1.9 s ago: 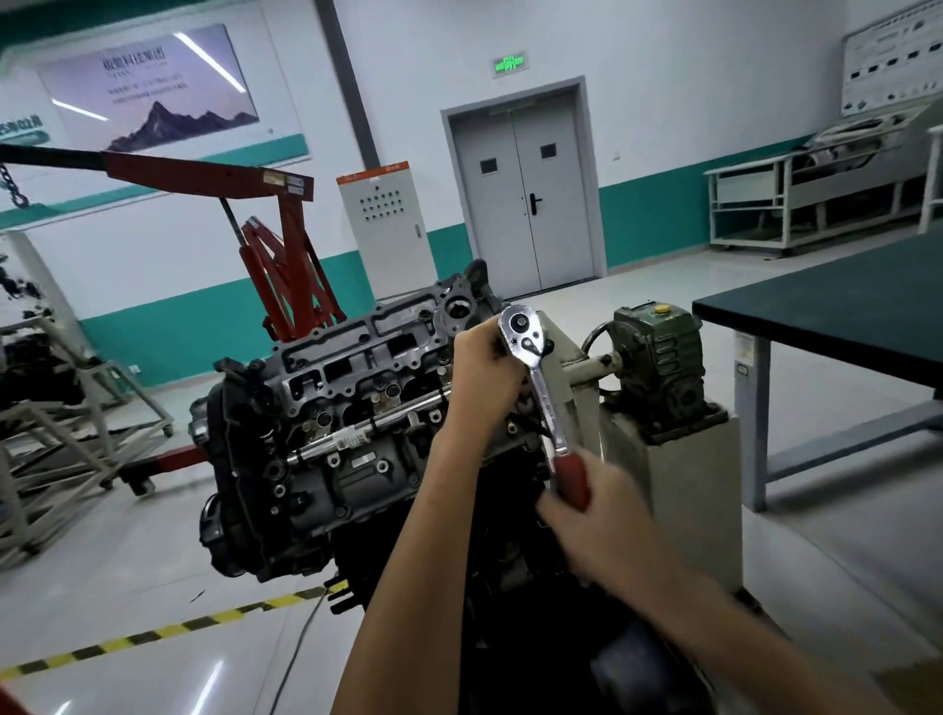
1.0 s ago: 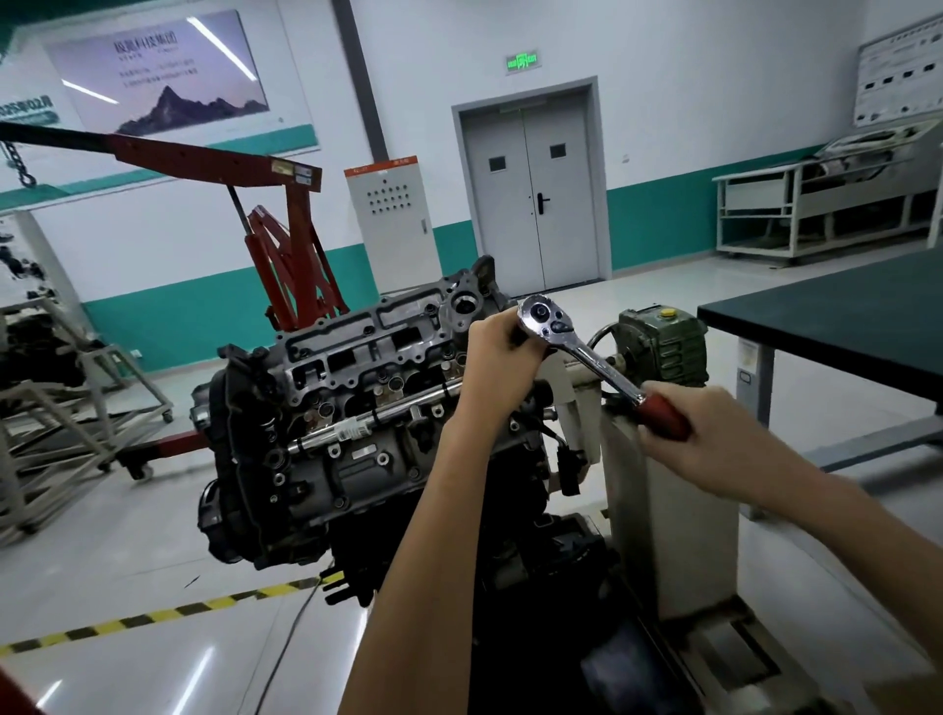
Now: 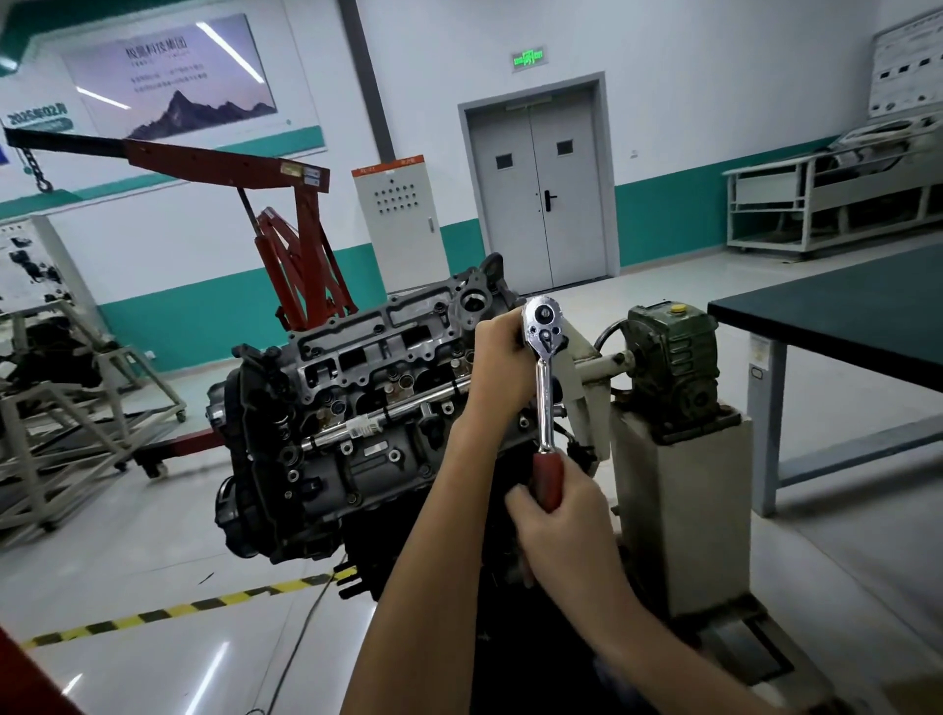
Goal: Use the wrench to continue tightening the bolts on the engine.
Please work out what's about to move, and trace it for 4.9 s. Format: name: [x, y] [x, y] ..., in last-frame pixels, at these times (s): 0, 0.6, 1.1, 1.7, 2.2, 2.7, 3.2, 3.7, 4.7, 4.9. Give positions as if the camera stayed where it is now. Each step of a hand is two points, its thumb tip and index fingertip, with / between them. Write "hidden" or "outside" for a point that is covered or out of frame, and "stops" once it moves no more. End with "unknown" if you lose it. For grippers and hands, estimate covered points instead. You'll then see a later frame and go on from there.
chrome ratchet wrench with red handle: [545, 405] [545, 404] [591, 390] [616, 369] [600, 385] [550, 406] [557, 406] [597, 380] [569, 402] [619, 365]
right hand: [510, 488]/[529, 504] [504, 489]/[520, 502] [603, 461]/[612, 456] [640, 431]/[650, 426] [611, 468]/[623, 465] [523, 494]/[537, 496] [524, 492]/[538, 496] [620, 453]/[627, 439] [550, 492]/[561, 486] [644, 435]/[646, 420]

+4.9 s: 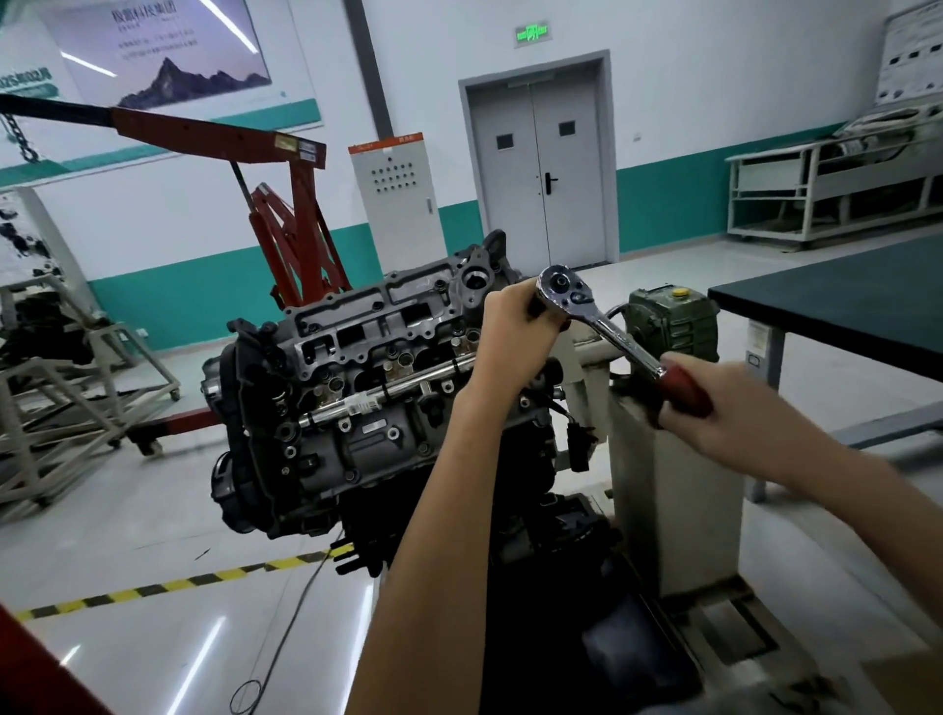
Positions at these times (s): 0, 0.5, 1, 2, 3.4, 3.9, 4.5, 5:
chrome ratchet wrench with red handle: [625, 343] [582, 375] [548, 386] [614, 347] [610, 345] [600, 365] [574, 379] [545, 384]
right hand: [648, 415]/[653, 399] [579, 462]/[584, 449] [494, 485]/[519, 477] [631, 398]/[654, 414] [636, 410]/[648, 416] [608, 449]/[621, 453] [553, 468]/[568, 474] [504, 470]/[515, 479]

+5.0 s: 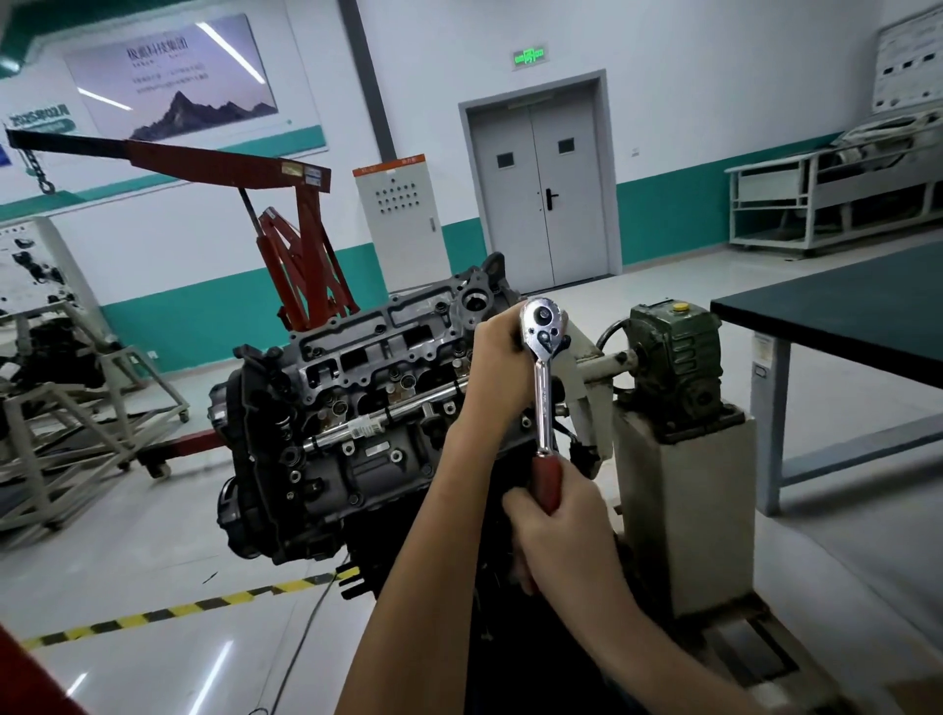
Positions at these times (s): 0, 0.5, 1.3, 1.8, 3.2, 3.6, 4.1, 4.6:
chrome ratchet wrench with red handle: [544, 407] [594, 392] [551, 407] [598, 386] [565, 403] [619, 364] [573, 401] [545, 407]
right hand: [504, 494]/[515, 503] [595, 476]/[608, 476] [521, 494]/[536, 499] [610, 463]/[621, 457] [539, 498]/[552, 498] [650, 434]/[654, 428] [567, 492]/[570, 480] [502, 498]/[511, 496]

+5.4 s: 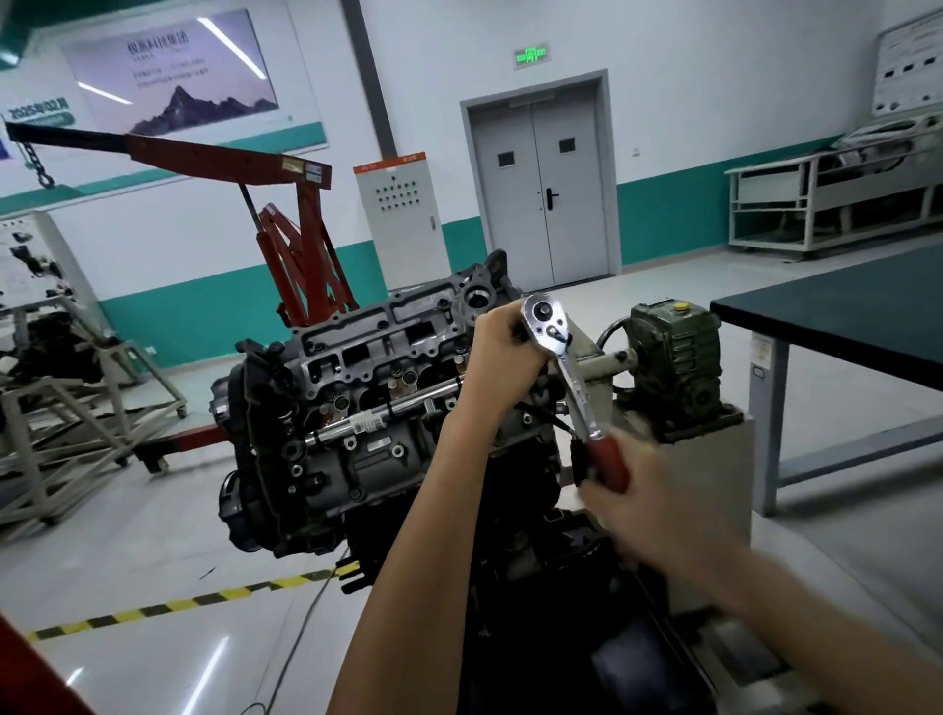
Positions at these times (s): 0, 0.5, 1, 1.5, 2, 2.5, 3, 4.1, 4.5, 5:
chrome ratchet wrench with red handle: [578, 395] [545, 402] [577, 393] [617, 365] [596, 388] [540, 402] [570, 399] [616, 367] [541, 405] [563, 403]
left hand: [550, 328]/[545, 344] [558, 325]/[548, 338] [548, 326]/[546, 346] [549, 331]/[547, 348] [563, 325]/[567, 342] [553, 322]/[540, 346] [552, 326]/[556, 338] [552, 328]/[555, 343] stops
right hand: [576, 487]/[579, 475] [499, 493]/[509, 489] [575, 480]/[584, 473] [646, 432]/[651, 420] [599, 474]/[603, 463] [498, 492]/[509, 491] [556, 490]/[563, 482] [645, 438]/[646, 426] [499, 496]/[505, 488] [535, 494]/[550, 492]

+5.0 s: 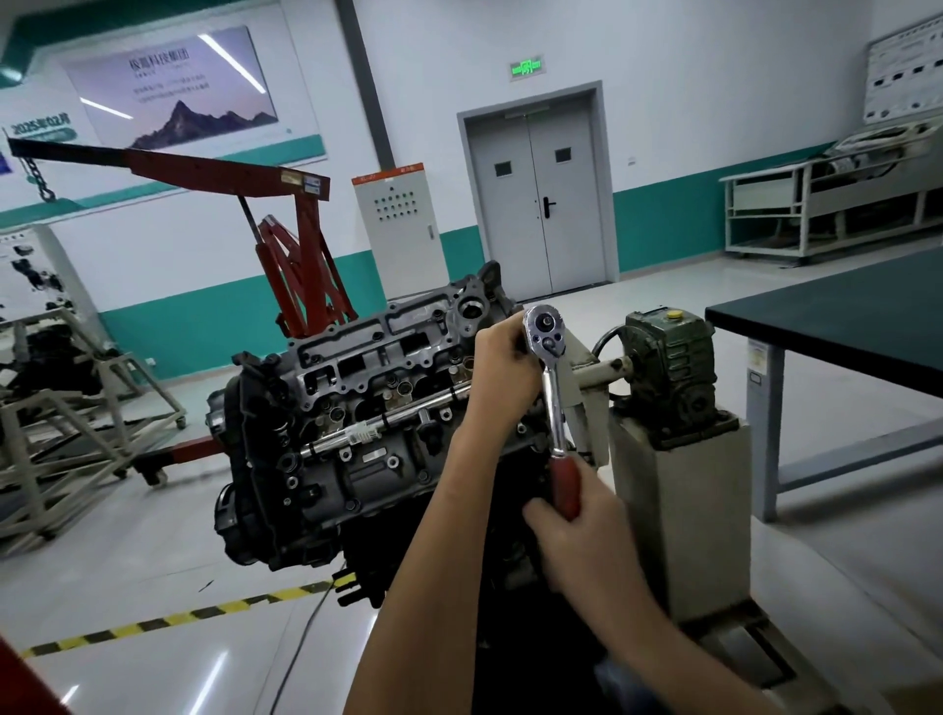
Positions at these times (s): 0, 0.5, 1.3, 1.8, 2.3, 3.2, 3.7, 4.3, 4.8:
chrome ratchet wrench with red handle: [554, 413] [598, 385] [566, 410] [603, 374] [600, 388] [579, 401] [615, 373] [615, 374] [573, 406]
right hand: [527, 504]/[541, 502] [626, 454]/[624, 444] [546, 501]/[559, 493] [637, 442]/[634, 424] [618, 470]/[621, 454] [584, 482]/[594, 470] [651, 440]/[645, 422] [640, 447]/[635, 421] [579, 496]/[584, 483]

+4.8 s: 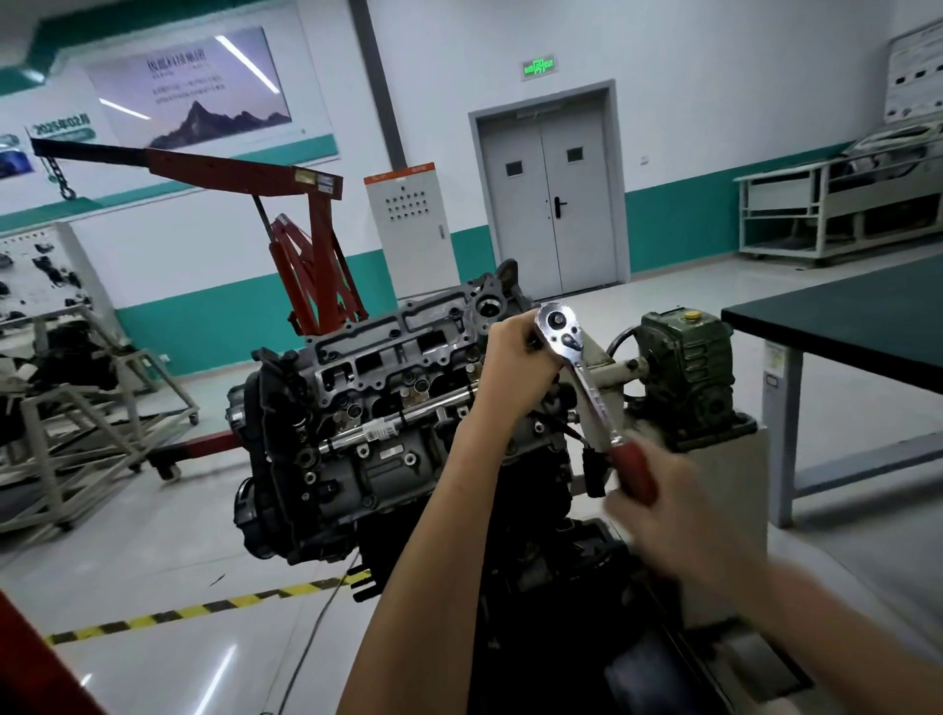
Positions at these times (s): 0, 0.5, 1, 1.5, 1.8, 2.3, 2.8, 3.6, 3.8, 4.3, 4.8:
chrome ratchet wrench with red handle: [595, 405] [559, 413] [587, 407] [632, 376] [556, 414] [595, 410] [625, 384] [591, 410] [578, 411] [566, 414] [616, 397]
right hand: [600, 496]/[607, 482] [516, 506]/[530, 502] [576, 498]/[586, 486] [665, 442]/[660, 425] [512, 507]/[520, 499] [577, 501]/[585, 491] [651, 460]/[650, 440] [573, 501]/[580, 488] [546, 507]/[553, 497] [535, 508]/[544, 498] [621, 483]/[623, 462]

